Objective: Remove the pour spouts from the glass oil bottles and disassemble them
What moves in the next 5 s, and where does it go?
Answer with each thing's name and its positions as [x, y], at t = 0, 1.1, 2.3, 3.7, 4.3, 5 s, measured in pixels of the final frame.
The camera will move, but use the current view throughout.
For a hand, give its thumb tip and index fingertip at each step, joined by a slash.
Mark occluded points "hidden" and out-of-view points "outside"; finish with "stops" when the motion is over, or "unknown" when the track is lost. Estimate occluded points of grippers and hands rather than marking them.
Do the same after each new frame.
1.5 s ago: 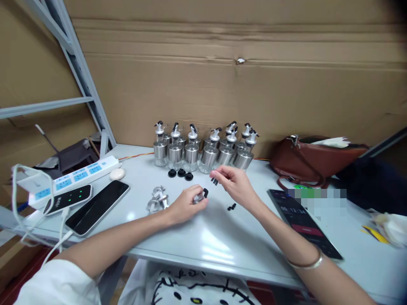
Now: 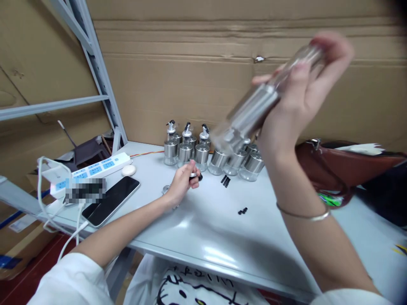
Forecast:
silver pour spout with black lever: [195, 176] [190, 162] [205, 157] [205, 164] [218, 151] [241, 127]
glass oil bottle with steel sleeve: [258, 106] [206, 206] [206, 192] [206, 197] [212, 187] [225, 158]
left hand: [196, 160]/[193, 172] [186, 156]/[189, 162] [223, 205]/[198, 156] [222, 207]/[205, 160] [223, 202]/[207, 165] [213, 186]/[207, 177]
right hand: [223, 115]/[223, 112] [194, 180]/[191, 156] [204, 170]/[209, 154] [202, 171]/[209, 166] [211, 160]/[226, 154] [230, 145]/[233, 141]

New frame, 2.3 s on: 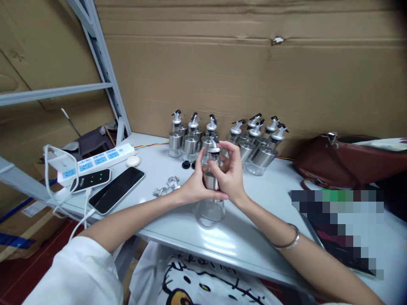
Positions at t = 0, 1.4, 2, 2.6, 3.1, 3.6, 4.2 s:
silver pour spout with black lever: [214, 148] [213, 155] [228, 142] [254, 117] [233, 126] [236, 126] [238, 127]
glass oil bottle with steel sleeve: [212, 185] [212, 189] [219, 179] [234, 150] [224, 150] [225, 150] [228, 149]
left hand: [231, 198]/[204, 147] [230, 200]/[213, 152] [231, 195]/[214, 157] [220, 179]/[214, 169] [224, 193]/[224, 191] [224, 196]/[226, 195] [227, 222]/[232, 210]
right hand: [211, 162]/[218, 146] [210, 163]/[218, 158] [221, 151]/[237, 145] [241, 136]/[243, 132] [227, 140]/[228, 136] [230, 140]/[235, 128] [182, 191]/[179, 188]

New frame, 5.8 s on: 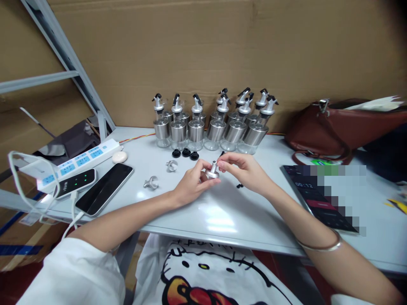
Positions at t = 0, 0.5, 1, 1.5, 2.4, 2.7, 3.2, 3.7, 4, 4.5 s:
silver pour spout body: [212, 171] [210, 179] [209, 177] [210, 178] [210, 180] [210, 179] [211, 181] [211, 176] [227, 158] [227, 159]
small black spout cap: [238, 186] [240, 185] [216, 167] [214, 169] [213, 170] [214, 170] [214, 173] [215, 168] hidden hidden
left hand: [221, 180]/[211, 172] [222, 187]/[215, 186] [221, 186]/[210, 187] [222, 187]/[209, 189] [223, 189]/[212, 190] [224, 189]/[213, 189] [224, 191]/[211, 192] [221, 187]/[211, 186] [190, 153]/[194, 147] [191, 162]/[199, 155]
right hand: [217, 163]/[216, 168] [243, 188]/[237, 185] [219, 165]/[213, 168] [216, 168]/[216, 168] [219, 170]/[213, 172] [216, 161]/[208, 158] [212, 168]/[204, 174] [208, 171]/[201, 169] [230, 149]/[225, 146] [230, 149]/[226, 146]

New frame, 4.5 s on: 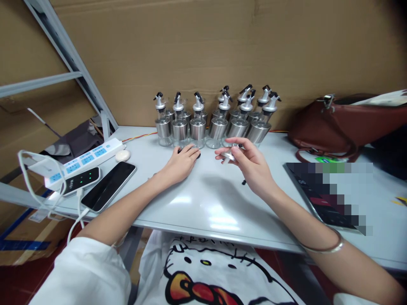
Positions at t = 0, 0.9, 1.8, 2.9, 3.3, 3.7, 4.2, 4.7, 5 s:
silver pour spout body: [228, 156] [220, 161] [225, 157] [222, 159] [221, 159] [221, 161] [218, 159] stops
black round spout stopper: [197, 155] [213, 161] [216, 160] [211, 160] [210, 159] [211, 160] stops
left hand: [193, 160]/[201, 153] [214, 166]/[214, 160] [217, 163]/[212, 159] [218, 164]/[209, 160] [216, 165]/[207, 161] [215, 167]/[210, 161] [217, 168]/[209, 162] [213, 165]/[214, 160] [210, 161]/[208, 152]
right hand: [231, 146]/[227, 143] [216, 162]/[210, 160] [226, 152]/[232, 151] [224, 155]/[229, 153] [223, 158]/[228, 156] [223, 161]/[230, 159] [220, 158]/[221, 158] [215, 162]/[211, 156] [216, 161]/[214, 155]

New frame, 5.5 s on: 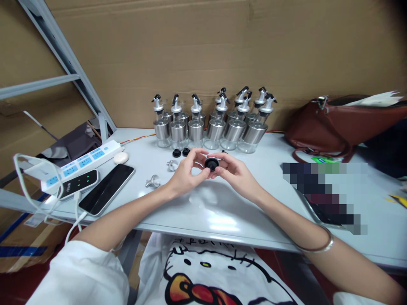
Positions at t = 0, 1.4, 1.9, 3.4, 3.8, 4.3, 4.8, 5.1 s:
silver pour spout body: [214, 161] [211, 168] [211, 168] [209, 159] [212, 155] [210, 156] [209, 163] [214, 170]
black round spout stopper: [211, 164] [211, 172] [211, 172] [210, 164] [212, 162] [210, 163] [208, 171] [212, 178]
small black spout cap: hidden hidden hidden hidden [210, 146] [208, 147] [208, 154] [212, 160]
left hand: [211, 170]/[208, 156] [209, 180]/[205, 162] [208, 179]/[202, 167] [208, 171]/[203, 154] [210, 169]/[210, 158] [210, 172]/[208, 160] [205, 177]/[206, 168] [208, 183]/[209, 176]
right hand: [212, 168]/[208, 158] [214, 180]/[205, 168] [215, 179]/[206, 169] [210, 172]/[207, 157] [214, 169]/[217, 159] [214, 166]/[214, 159] [222, 164]/[218, 156] [239, 154]/[231, 154]

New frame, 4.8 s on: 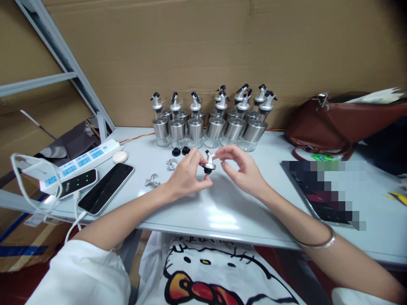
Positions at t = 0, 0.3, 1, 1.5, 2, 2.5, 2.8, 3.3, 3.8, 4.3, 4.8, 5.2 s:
silver pour spout body: [209, 162] [214, 168] [217, 173] [216, 170] [214, 165] [214, 164] [214, 163] [213, 161] [212, 163] [210, 163] [215, 162] [222, 162]
black round spout stopper: [208, 169] [212, 177] [215, 180] [215, 178] [214, 173] [214, 172] [214, 172] [213, 170] [213, 172] [211, 171] [218, 168] [228, 164]
small black spout cap: [207, 152] [212, 159] [215, 165] [214, 163] [211, 156] [210, 155] [210, 155] [209, 153] [208, 155] [208, 155] hidden hidden
thin black spout lever: [226, 154] [226, 154] [225, 163] [223, 168] [218, 157] [216, 156] [215, 155] [214, 152] [213, 155] [212, 155] [212, 153] [212, 158]
left hand: [205, 175]/[206, 167] [208, 181]/[209, 175] [211, 185]/[214, 179] [212, 182]/[213, 173] [211, 179]/[212, 169] [212, 178]/[212, 168] [213, 177]/[212, 168] [211, 175]/[209, 166] [210, 177]/[208, 169] [208, 173]/[208, 168] [209, 171]/[211, 158] [208, 160]/[206, 158]
right hand: [222, 162]/[218, 154] [239, 152]/[231, 152] [225, 166]/[229, 166] [227, 169]/[227, 172] [221, 160]/[220, 162] [220, 160]/[220, 163] [219, 159]/[219, 162] [216, 160]/[213, 155] [209, 172]/[212, 164] [210, 172]/[211, 160] [212, 170]/[215, 158] [220, 169]/[211, 160]

